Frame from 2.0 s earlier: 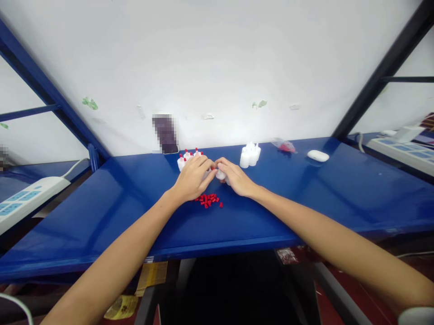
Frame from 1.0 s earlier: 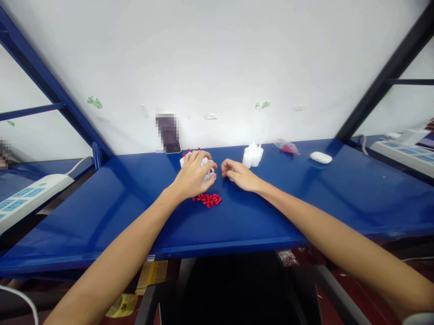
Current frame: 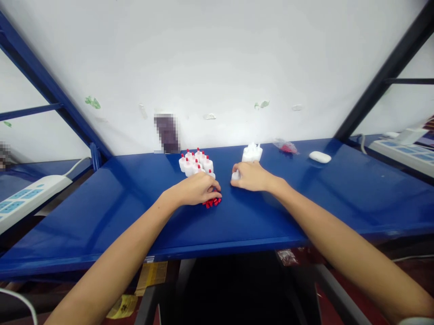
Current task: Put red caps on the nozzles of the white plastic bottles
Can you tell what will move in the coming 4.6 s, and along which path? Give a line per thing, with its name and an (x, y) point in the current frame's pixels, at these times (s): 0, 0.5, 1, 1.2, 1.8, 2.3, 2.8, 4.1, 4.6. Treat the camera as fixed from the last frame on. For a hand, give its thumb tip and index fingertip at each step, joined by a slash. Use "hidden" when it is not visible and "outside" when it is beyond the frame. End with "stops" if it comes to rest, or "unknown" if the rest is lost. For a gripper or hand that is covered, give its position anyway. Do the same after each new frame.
white plastic bottle: (235, 176) (229, 168) (228, 175) (228, 177) (228, 174) (228, 177) (228, 181) (211, 175) (209, 174)
white plastic bottle: hidden hidden hidden hidden hidden hidden hidden (247, 159) (235, 167)
red nozzle cap: hidden hidden (222, 179) (222, 174) (225, 171) (221, 173) hidden (210, 167) hidden
left hand: (221, 196)/(220, 197) (216, 191)/(220, 194) (221, 180)/(225, 179) (221, 176)/(225, 174) (224, 173)/(225, 172) (219, 176)/(223, 176) (225, 178)/(227, 177) (208, 178)/(211, 161) (213, 180)/(214, 180)
right hand: (230, 181)/(234, 176) (225, 172)/(222, 169) (224, 179)/(222, 179) (223, 180)/(221, 178) (220, 176)/(219, 171) (220, 175)/(225, 181) (222, 175)/(225, 180) (245, 153)/(245, 150) (229, 164)/(233, 160)

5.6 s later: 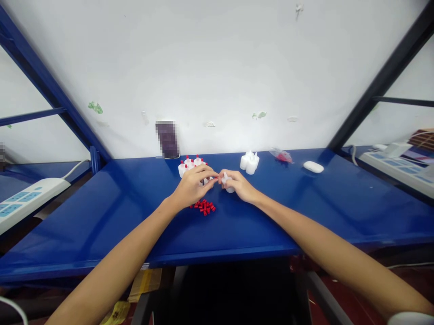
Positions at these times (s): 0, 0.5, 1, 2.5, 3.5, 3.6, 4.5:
white plastic bottle: (228, 183) (225, 182) (222, 180) (200, 182) stops
white plastic bottle: hidden hidden hidden (228, 179) (221, 191) (220, 190) (223, 200)
red nozzle cap: (218, 178) (216, 176) (214, 174) hidden (196, 173) stops
left hand: (217, 179)/(220, 178) (219, 186)/(221, 188) (215, 176)/(216, 176) (206, 171)/(211, 169) (195, 161)/(187, 174) (192, 161)/(181, 174) (184, 158)/(169, 166)
right hand: (225, 185)/(222, 184) (216, 183)/(222, 195) (220, 174)/(216, 177) (225, 172)/(225, 181) (218, 195)/(212, 194) (218, 193)/(213, 192) (218, 213)/(215, 212)

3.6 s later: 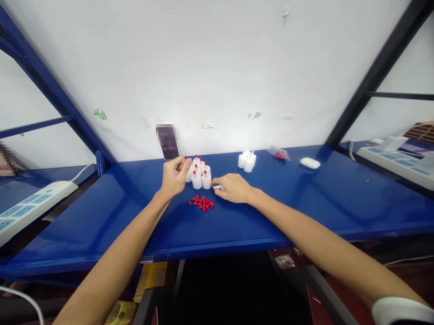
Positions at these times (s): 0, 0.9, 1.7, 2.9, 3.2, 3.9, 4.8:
white plastic bottle: (219, 188) (221, 198) (227, 183) (223, 181) (224, 181) (207, 182) (202, 188)
red nozzle cap: hidden (211, 205) (212, 171) (217, 180) (212, 178) (202, 175) hidden
left hand: (190, 160)/(180, 173) (183, 158)/(169, 166) (213, 175)/(216, 171) (217, 181)/(218, 181) (216, 182)/(218, 183) (207, 179)/(204, 179) (205, 186)/(203, 182)
right hand: (217, 191)/(212, 190) (217, 210)/(214, 209) (212, 170)/(214, 174) (216, 182)/(219, 185) (213, 182)/(218, 187) (224, 171)/(217, 172) (217, 200)/(212, 200)

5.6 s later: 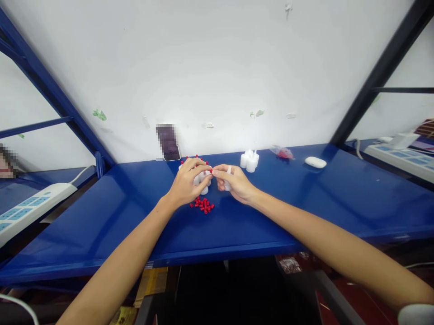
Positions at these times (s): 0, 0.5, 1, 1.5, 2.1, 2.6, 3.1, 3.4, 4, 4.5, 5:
white plastic bottle: (227, 182) (224, 183) (221, 183) (224, 182) (222, 182) (222, 184) (224, 184) (224, 186) (193, 178) (194, 178) hidden
white plastic bottle: hidden hidden hidden hidden hidden hidden hidden hidden hidden (222, 197) (227, 182)
red nozzle cap: (211, 171) (211, 171) (213, 176) (216, 177) (216, 178) hidden hidden hidden hidden hidden hidden
red nozzle cap: hidden hidden hidden hidden hidden hidden hidden hidden hidden (213, 207) (212, 175)
left hand: (210, 176)/(212, 170) (209, 175)/(213, 168) (212, 178)/(219, 173) (213, 179)/(221, 173) (213, 178)/(222, 172) (212, 179)/(224, 171) (217, 182)/(219, 177) (219, 183)/(223, 180) (200, 179)/(201, 177) (201, 176)/(203, 173) (206, 180)/(211, 173)
right hand: (211, 171)/(212, 173) (219, 169)/(215, 180) (215, 173)/(214, 181) (219, 168)/(218, 183) (217, 171)/(219, 187) (216, 174)/(219, 188) (217, 178)/(222, 185) (218, 178)/(219, 181) (215, 176)/(215, 183) (218, 210)/(214, 206) (211, 175)/(213, 179)

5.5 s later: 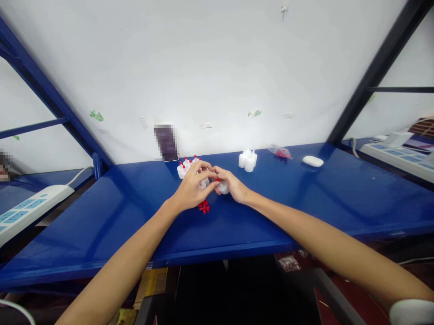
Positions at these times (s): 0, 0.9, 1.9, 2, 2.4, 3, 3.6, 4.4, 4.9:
white plastic bottle: (223, 187) hidden (188, 176) (189, 176) (190, 177) hidden hidden hidden hidden
white plastic bottle: hidden hidden hidden hidden (250, 164) (249, 164) (244, 165) (226, 181) (219, 185)
red nozzle cap: (217, 180) hidden (191, 172) (191, 172) hidden hidden hidden hidden hidden
red nozzle cap: hidden hidden hidden hidden hidden hidden hidden (213, 201) (213, 181)
left hand: (217, 182)/(219, 179) (214, 184)/(217, 183) (197, 172)/(196, 171) (197, 175)/(196, 174) (201, 176)/(200, 173) (197, 171)/(198, 171) (204, 182)/(202, 187) (214, 203)/(213, 204) (213, 182)/(214, 181)
right hand: (215, 174)/(212, 179) (216, 182)/(213, 182) (221, 167)/(220, 171) (225, 163)/(225, 170) (265, 142)/(259, 146) (251, 154)/(249, 147) (242, 161)/(243, 160) (221, 179)/(217, 181) (215, 188)/(213, 191)

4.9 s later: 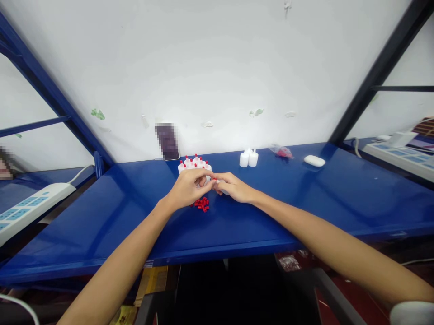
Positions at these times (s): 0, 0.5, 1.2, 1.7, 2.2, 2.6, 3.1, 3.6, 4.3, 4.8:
white plastic bottle: hidden hidden hidden (225, 184) (225, 187) (224, 188) (223, 187) (221, 175) (218, 175) (215, 176)
red nozzle cap: hidden hidden hidden (198, 195) (203, 187) (219, 179) (216, 176) (214, 173) (218, 167) (214, 169)
left hand: (214, 181)/(215, 180) (216, 183)/(217, 182) (207, 172)/(210, 166) (194, 197)/(199, 197) (202, 192)/(204, 190) (222, 181)/(220, 179) (225, 183)/(221, 182) (216, 177)/(217, 175) (195, 181)/(194, 188) (203, 200)/(208, 200)
right hand: (216, 187)/(213, 190) (214, 180)/(220, 193) (220, 184)/(219, 181) (220, 187)/(217, 189) (218, 190)/(217, 193) (217, 177)/(216, 185) (216, 179)/(219, 184) (215, 179)/(213, 174) (212, 177)/(216, 172) (212, 179)/(213, 169)

